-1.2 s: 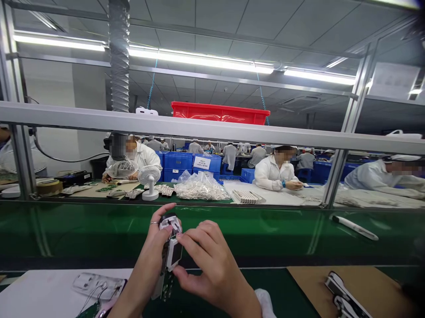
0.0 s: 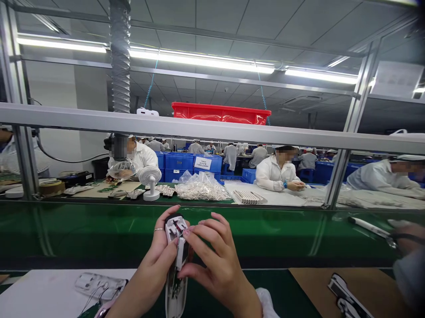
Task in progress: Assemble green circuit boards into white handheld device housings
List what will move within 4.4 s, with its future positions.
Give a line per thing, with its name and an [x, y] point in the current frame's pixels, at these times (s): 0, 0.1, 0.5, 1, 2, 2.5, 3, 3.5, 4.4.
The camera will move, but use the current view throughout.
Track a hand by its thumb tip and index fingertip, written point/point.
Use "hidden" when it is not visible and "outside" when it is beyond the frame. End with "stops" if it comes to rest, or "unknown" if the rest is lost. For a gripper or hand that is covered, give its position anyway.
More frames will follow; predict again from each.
white device housing: [176, 267] [174, 265] [175, 262] [175, 274] [180, 260] [182, 250] [182, 244] [184, 247] [187, 271]
green circuit board with display: [179, 265] [178, 264] [179, 261] [188, 268] [193, 251] [187, 248] [185, 243] [185, 243] [188, 255]
left hand: [179, 228]/[174, 208] [181, 231]/[176, 209] [184, 235]/[172, 212] [192, 275]/[179, 210] [185, 227]/[177, 204] [188, 223]/[178, 204] [183, 225]/[170, 208] [181, 226]/[172, 209] [191, 222]/[189, 215]
right hand: [179, 275]/[184, 235] [180, 270]/[182, 236] [182, 259]/[180, 237] [184, 279]/[191, 231] [193, 256]/[193, 222] [186, 246]/[188, 224] [187, 250]/[195, 228] [188, 249]/[195, 225] [189, 248]/[190, 229]

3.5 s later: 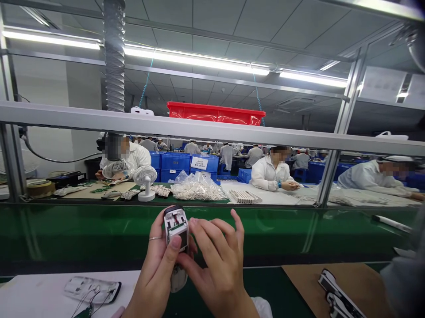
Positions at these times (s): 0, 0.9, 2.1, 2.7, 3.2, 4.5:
white device housing: [177, 247] [181, 269] [165, 248] [167, 246] [170, 247] [232, 230]
green circuit board with display: [179, 243] [182, 254] [165, 242] [167, 242] [170, 242] [234, 230]
left hand: [175, 226]/[166, 209] [185, 222]/[184, 215] [173, 216]/[165, 212] [174, 216]/[165, 211] [178, 220]/[168, 213] [160, 210]/[161, 204]
right hand: [182, 249]/[189, 225] [183, 248]/[184, 229] [170, 252]/[167, 252] [175, 240]/[170, 254] [173, 241]/[174, 253] [232, 232]/[237, 230]

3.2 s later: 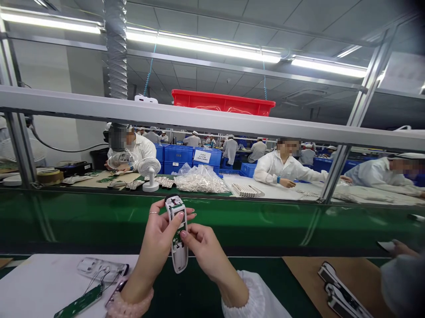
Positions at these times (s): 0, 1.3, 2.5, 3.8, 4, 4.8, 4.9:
white device housing: [178, 234] [235, 222] [272, 234] hidden hidden hidden hidden
green circuit board with display: [178, 230] [236, 222] [268, 231] hidden hidden hidden hidden
white device housing: [103, 269] [103, 269] [171, 230] [170, 238] [167, 238] [173, 232] [171, 228]
green circuit board with display: [79, 303] [79, 303] [194, 241] [175, 259] [175, 258] [196, 244] [194, 245]
left hand: [184, 209]/[173, 203] [165, 200]/[166, 194] [175, 203]/[178, 194] [182, 209]/[174, 195] [180, 210]/[171, 192] [187, 222]/[157, 189] [185, 217]/[153, 190]
right hand: [179, 229]/[179, 241] [234, 224]/[239, 222] [194, 225]/[180, 225] [177, 261]/[177, 231] [178, 260]/[178, 227] [201, 237]/[192, 216] [199, 238]/[191, 216]

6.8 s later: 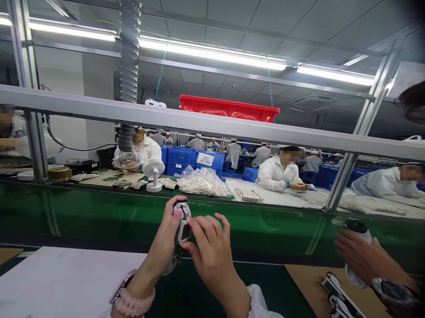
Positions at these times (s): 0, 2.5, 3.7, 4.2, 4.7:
white device housing: [177, 235] [175, 233] [182, 238] [188, 227] [187, 249]
green circuit board with display: [182, 240] [175, 228] [183, 232] [189, 230] [191, 260]
left hand: [181, 206]/[184, 199] [181, 205]/[172, 192] [190, 209]/[180, 195] [199, 221]/[185, 196] [206, 249]/[189, 214]
right hand: [186, 240]/[187, 220] [174, 255]/[177, 247] [179, 241]/[183, 244] [186, 249]/[181, 226] [191, 259]/[196, 264]

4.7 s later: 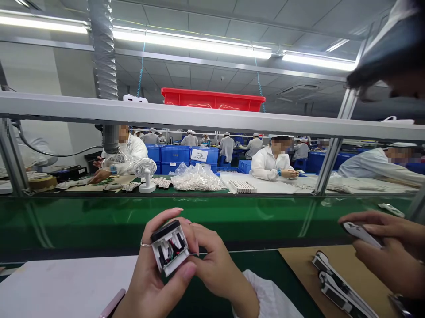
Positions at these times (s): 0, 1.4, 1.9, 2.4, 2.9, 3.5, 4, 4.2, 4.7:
white device housing: [171, 250] [179, 257] [180, 257] [183, 258] [184, 256] [187, 256] [190, 257] [186, 254] [176, 244]
green circuit board with display: [175, 261] [176, 251] [176, 248] [179, 251] [179, 245] [180, 244] [182, 245] [179, 240] [174, 234]
left hand: [189, 247]/[172, 213] [192, 223]/[181, 205] [189, 222]/[181, 205] [190, 221]/[183, 205] [188, 223]/[181, 208] [190, 219]/[184, 208] [191, 219]/[185, 207] [186, 213]/[187, 213] [179, 210]/[180, 216]
right hand: [175, 259]/[183, 263] [186, 261]/[179, 247] [186, 260]/[182, 249] [184, 254]/[187, 220] [183, 247]/[186, 224] [183, 244]/[189, 226] [186, 245]/[189, 227] [189, 237]/[190, 220] [178, 239]/[178, 247]

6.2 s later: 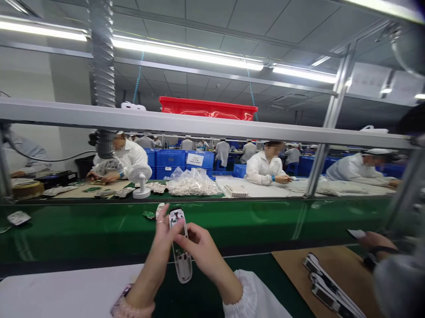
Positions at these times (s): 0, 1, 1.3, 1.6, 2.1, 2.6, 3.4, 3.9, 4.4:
white device housing: [181, 246] [253, 226] [258, 223] [258, 223] [258, 223] hidden hidden hidden hidden
green circuit board with display: [180, 238] [239, 223] [253, 220] [253, 220] [253, 220] hidden hidden hidden hidden
white device housing: [160, 209] [160, 209] [160, 209] [169, 198] [133, 220] [142, 247] [161, 248] [160, 244] [150, 236]
green circuit board with display: [149, 215] [149, 215] [149, 215] [160, 202] [152, 243] [170, 242] [193, 238] [186, 238] [158, 263]
left hand: [179, 213]/[170, 204] [124, 207]/[132, 203] unknown
right hand: [175, 232]/[173, 231] [228, 213]/[230, 210] [184, 215]/[188, 211] [179, 215]/[184, 213] [186, 243]/[177, 234] [186, 222]/[175, 237] [190, 227]/[188, 219] [187, 239]/[182, 213] [162, 275]/[165, 236]

